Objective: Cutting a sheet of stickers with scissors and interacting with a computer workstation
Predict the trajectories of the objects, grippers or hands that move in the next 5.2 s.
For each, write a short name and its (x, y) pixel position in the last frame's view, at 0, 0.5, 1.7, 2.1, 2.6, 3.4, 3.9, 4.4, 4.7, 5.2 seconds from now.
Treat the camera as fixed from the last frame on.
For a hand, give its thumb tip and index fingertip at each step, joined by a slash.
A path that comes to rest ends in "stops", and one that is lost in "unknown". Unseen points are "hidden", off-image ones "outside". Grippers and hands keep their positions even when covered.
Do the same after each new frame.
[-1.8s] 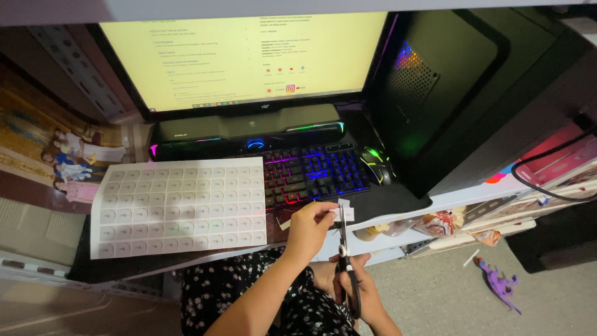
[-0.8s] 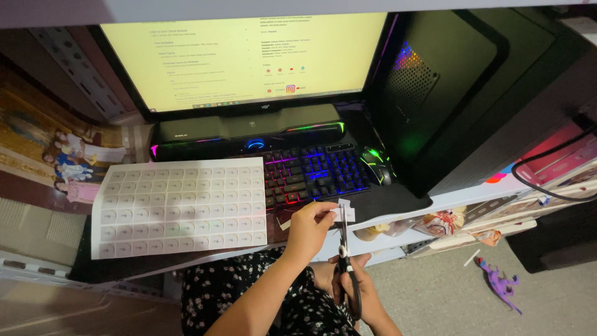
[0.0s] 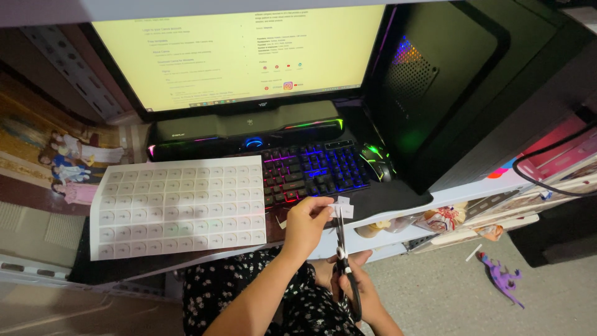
black-handled scissors: (342, 257) (341, 256) (342, 252) (339, 252) (325, 264) (316, 261) stops
small white sticker strip: (340, 211) (338, 211) (324, 246) (308, 224) (316, 220) (308, 219) stops
left hand: (330, 209)/(333, 202) (328, 210)/(332, 203) (322, 255)/(329, 237) (298, 230)/(296, 232) (308, 225)/(304, 226) (301, 224)/(299, 227) stops
right hand: (341, 276)/(329, 263) (340, 276)/(328, 264) (325, 272)/(330, 239) (333, 282)/(325, 248) (329, 292)/(313, 269) (321, 284)/(302, 266) stops

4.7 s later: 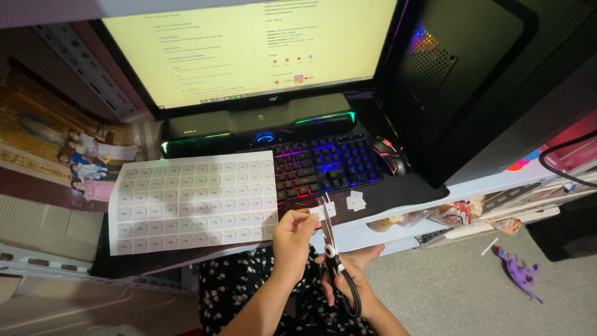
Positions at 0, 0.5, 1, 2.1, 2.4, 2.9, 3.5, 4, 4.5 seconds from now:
black-handled scissors: (331, 254) (331, 254) (332, 253) (334, 257) (332, 250) (357, 255) (356, 252) (360, 239) (360, 236)
small white square sticker: hidden hidden hidden hidden hidden (323, 208) (333, 220) (333, 218) hidden
left hand: (315, 216)/(313, 220) (316, 215)/(314, 219) (315, 216)/(313, 219) (347, 207)/(351, 204) (347, 190)/(348, 179) (329, 217)/(317, 200) (330, 219)/(329, 223) (334, 223)/(331, 220) (335, 216)/(334, 223)
right hand: (338, 275)/(316, 260) (337, 276)/(317, 260) (336, 276)/(318, 261) (334, 272)/(319, 257) (334, 269)/(321, 256) (364, 275)/(341, 262) (356, 275)/(341, 258) (352, 259)/(346, 245) (350, 255)/(345, 241)

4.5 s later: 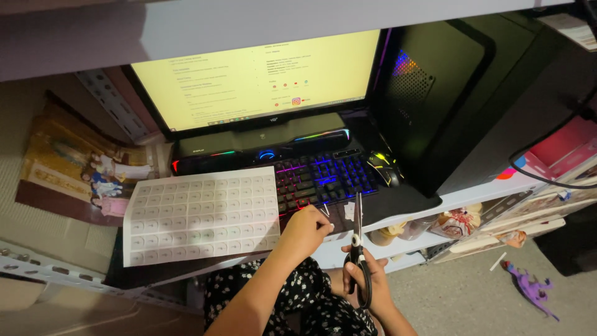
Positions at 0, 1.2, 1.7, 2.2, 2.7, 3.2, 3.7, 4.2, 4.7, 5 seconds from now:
black-handled scissors: (356, 244) (338, 243) (330, 263) stops
left hand: (332, 225)/(331, 232) (315, 225)/(313, 227) stops
right hand: (347, 262)/(342, 249) (326, 268)/(326, 250) (335, 285)/(316, 269) stops

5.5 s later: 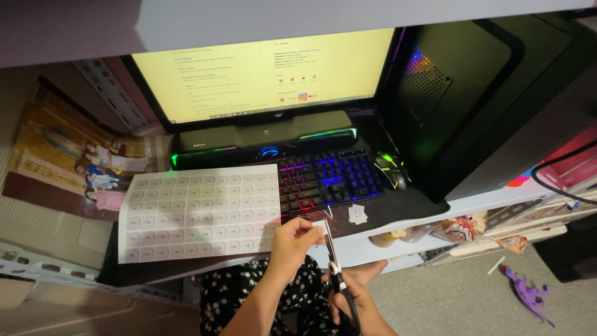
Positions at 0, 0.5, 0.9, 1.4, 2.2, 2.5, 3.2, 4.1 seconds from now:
black-handled scissors: (333, 269) (332, 268) (334, 276) (331, 269) (310, 277) (313, 275) hidden (296, 325)
large white sticker sheet: (199, 213) (199, 213) (199, 213) (199, 213) (199, 214) (206, 207) (279, 250) (266, 224)
left hand: (321, 229)/(318, 231) (324, 226)/(321, 226) (365, 220)/(350, 214) (241, 271)/(233, 264) (209, 269)/(169, 250) (232, 260)/(214, 238) (204, 259)/(204, 250) (234, 261)/(229, 235)
right hand: (336, 296)/(323, 276) (334, 291)/(322, 276) (332, 292)/(324, 278) (332, 294)/(323, 278) (304, 307)/(301, 284) (306, 303)/(303, 283) (334, 293)/(323, 265) outside/(297, 320)

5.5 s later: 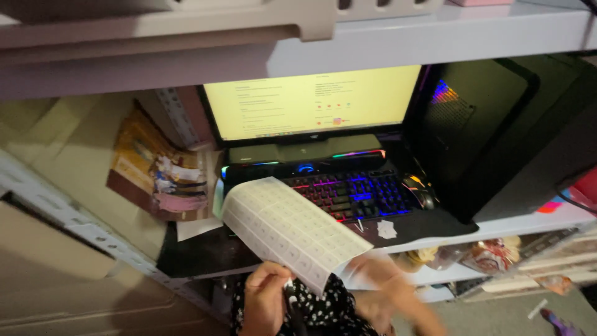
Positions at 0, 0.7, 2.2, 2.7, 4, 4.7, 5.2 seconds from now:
black-handled scissors: (292, 297) (264, 296) (261, 292) (261, 292) (266, 290) stops
large white sticker sheet: (291, 230) (264, 232) (262, 232) (266, 231) (271, 227) stops
left hand: (289, 276)/(285, 277) (252, 278)/(248, 280) (249, 272)/(245, 278) (249, 274)/(246, 278) (254, 273)/(252, 276) (256, 272)/(252, 276) (259, 276)/(254, 275)
right hand: (358, 270)/(349, 271) (414, 190)/(417, 169) (417, 198)/(422, 179) (418, 200)/(422, 181) (414, 197)/(417, 177) stops

